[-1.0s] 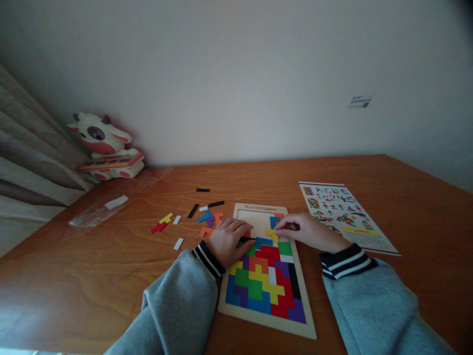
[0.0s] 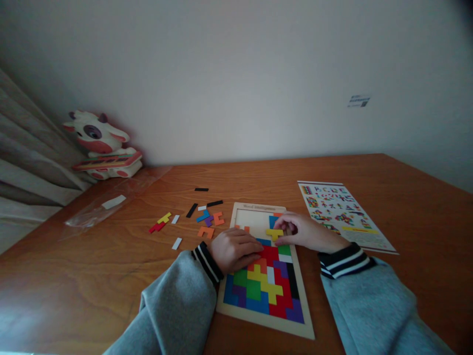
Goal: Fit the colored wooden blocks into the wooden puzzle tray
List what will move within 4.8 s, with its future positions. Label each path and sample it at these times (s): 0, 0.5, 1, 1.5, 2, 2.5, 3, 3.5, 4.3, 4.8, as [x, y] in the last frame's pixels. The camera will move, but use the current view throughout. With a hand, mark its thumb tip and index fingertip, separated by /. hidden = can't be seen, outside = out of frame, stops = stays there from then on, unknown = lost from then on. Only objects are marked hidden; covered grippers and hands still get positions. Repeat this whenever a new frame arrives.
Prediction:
blue wooden block: [203, 216] [203, 216] [203, 216] [203, 216] [203, 216] [203, 216] [203, 216] [205, 216] [208, 215] [257, 229]
left hand: [260, 256]/[264, 251] [261, 258]/[263, 253] [262, 258]/[263, 254] [261, 258]/[263, 254] [260, 258]/[261, 255] [261, 258]/[261, 255] [260, 257]/[261, 254] [228, 221]/[230, 219] [205, 217]/[212, 211] [253, 233]/[256, 229]
right hand: [274, 244]/[276, 232] [272, 230]/[274, 232] [274, 238]/[275, 239] [274, 225]/[275, 219] [280, 215]/[276, 214] [271, 228]/[270, 218] [278, 212]/[276, 213] [281, 211]/[280, 211] [281, 209]/[279, 209] [263, 231]/[259, 229]

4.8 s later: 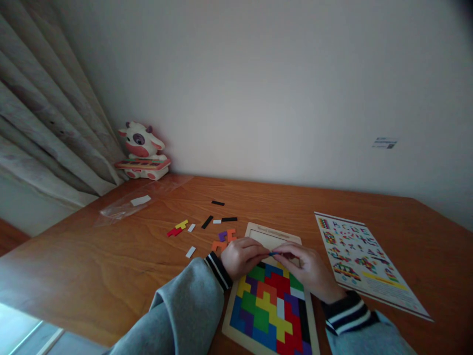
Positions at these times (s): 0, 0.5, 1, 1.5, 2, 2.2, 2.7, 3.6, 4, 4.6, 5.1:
blue wooden block: [272, 253] [297, 263] [292, 262] [295, 266] stops
short white block: [217, 221] [217, 221] [217, 221] hidden hidden hidden [275, 247] [293, 253] [293, 255] [293, 257] [293, 259]
left hand: [267, 256]/[271, 253] [268, 261]/[280, 260] [258, 250]/[265, 248] [219, 222]/[220, 221] [218, 222]/[222, 220] [224, 223]/[229, 221] [274, 251]/[272, 249] [259, 245]/[266, 245] [259, 246]/[267, 246] [257, 247]/[266, 248] [257, 246]/[263, 244]
right hand: [277, 257]/[273, 254] [297, 258]/[294, 259] [294, 259]/[292, 261] [296, 234]/[296, 237] [291, 241]/[290, 237] [296, 236]/[293, 236] [277, 252]/[277, 252] [291, 253]/[294, 253] [286, 250]/[292, 241] [287, 250]/[290, 241] [294, 241]/[294, 242]

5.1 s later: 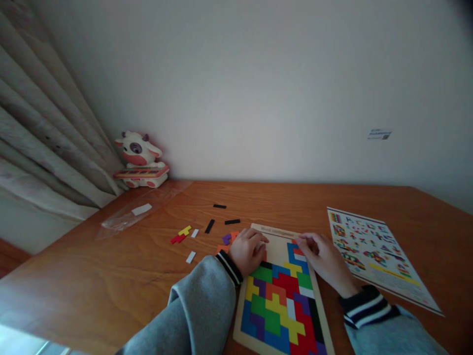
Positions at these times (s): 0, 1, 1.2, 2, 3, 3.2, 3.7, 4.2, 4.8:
long black bar block: [232, 222] [232, 222] hidden hidden [225, 246] [224, 248] [221, 250] [220, 253] [227, 241]
long black bar block: [220, 206] [220, 206] [220, 206] [211, 225] hidden hidden hidden hidden hidden
yellow T-shaped block: [185, 231] [185, 231] [185, 231] [185, 231] hidden hidden [212, 244] hidden hidden
orange U-shaped block: [235, 235] hidden hidden [222, 244] [237, 259] stops
orange U-shaped block: [223, 248] hidden hidden hidden hidden [212, 269] [212, 270] [211, 268] [209, 267]
left hand: [262, 247]/[268, 245] [226, 225]/[221, 219] [233, 225]/[225, 211] [231, 248]/[222, 227] [225, 268]/[228, 240] [221, 253]/[225, 244] [212, 254]/[218, 249] [216, 265]/[218, 252] [220, 244]/[219, 238]
right hand: [298, 239]/[299, 240] [298, 242]/[299, 242] [297, 242]/[299, 242] [296, 243]/[297, 242] [297, 244]/[297, 242] [298, 244]/[298, 241] [303, 258]/[300, 244] [303, 258]/[300, 245] [294, 231]/[293, 228]

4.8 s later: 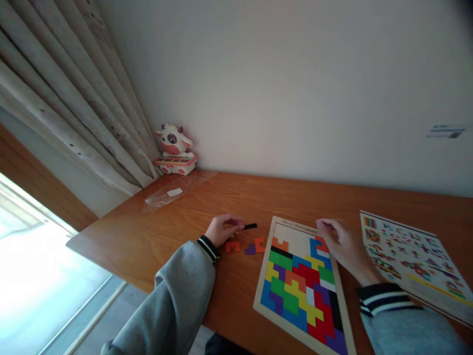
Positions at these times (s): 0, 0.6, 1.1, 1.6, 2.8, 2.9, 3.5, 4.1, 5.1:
long black bar block: [250, 226] [289, 233] [301, 226] [300, 230] [296, 226] [295, 226] [302, 229] stops
yellow T-shaped block: hidden [234, 228] [234, 228] [234, 228] [234, 228] [234, 228] [234, 228] [232, 229] [281, 229]
left hand: [244, 227]/[242, 223] [280, 234]/[280, 232] [276, 240]/[279, 239] [278, 249]/[283, 247] [275, 240]/[279, 240] [274, 241]/[278, 241] [274, 243]/[278, 244] [238, 239]/[239, 226] [286, 235]/[284, 230]
right hand: [320, 226]/[318, 224] [292, 239]/[288, 236] [311, 232]/[307, 231] [310, 236]/[305, 233] [306, 232]/[299, 231] [302, 233]/[295, 233] [309, 239]/[306, 234] [322, 231]/[322, 229] [320, 229]/[319, 225]

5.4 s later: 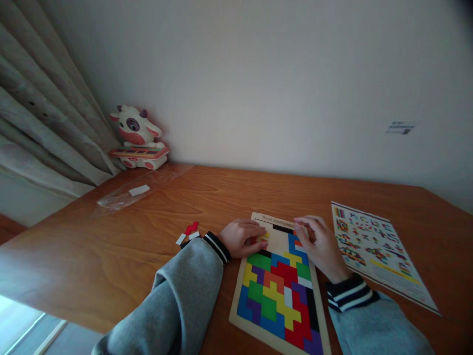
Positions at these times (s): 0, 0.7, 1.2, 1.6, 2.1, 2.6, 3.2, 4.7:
small purple block: hidden hidden [228, 254] [235, 243] [235, 238] [232, 233] [241, 236] [273, 242]
orange U-shaped block: [236, 245] [236, 245] [236, 245] [236, 245] [236, 245] [236, 245] hidden [236, 234]
left hand: [265, 247]/[269, 236] [263, 257]/[261, 248] [225, 264]/[230, 242] [232, 249]/[240, 240] [238, 242]/[241, 239] [232, 234]/[234, 231] [244, 238]/[247, 234] [237, 237]/[239, 230]
right hand: [298, 226]/[295, 221] [296, 228]/[294, 224] [296, 229]/[293, 226] [295, 229]/[293, 226] [291, 232]/[288, 228] [294, 229]/[293, 225] [290, 234]/[287, 228] [277, 241]/[275, 238]

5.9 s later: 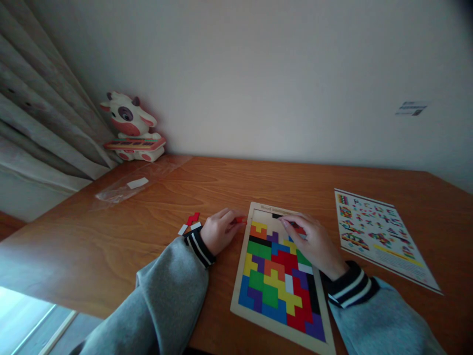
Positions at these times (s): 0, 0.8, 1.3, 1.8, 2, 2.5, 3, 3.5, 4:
orange U-shaped block: [240, 220] [251, 226] [269, 227] [288, 212] [285, 219] [279, 222] [281, 222] stops
left hand: [243, 222]/[244, 217] [247, 231]/[255, 225] [266, 250]/[268, 231] [280, 266]/[286, 244] [280, 263]/[284, 244] [280, 267]/[284, 248] [278, 262]/[285, 243] [275, 250]/[275, 242] [268, 240]/[273, 235]
right hand: [284, 224]/[279, 222] [282, 230]/[278, 224] [281, 232]/[275, 227] [292, 217]/[288, 208] [288, 220]/[282, 215] [285, 228]/[281, 226] [290, 225]/[280, 220] [285, 232]/[274, 220] [299, 217]/[293, 209]

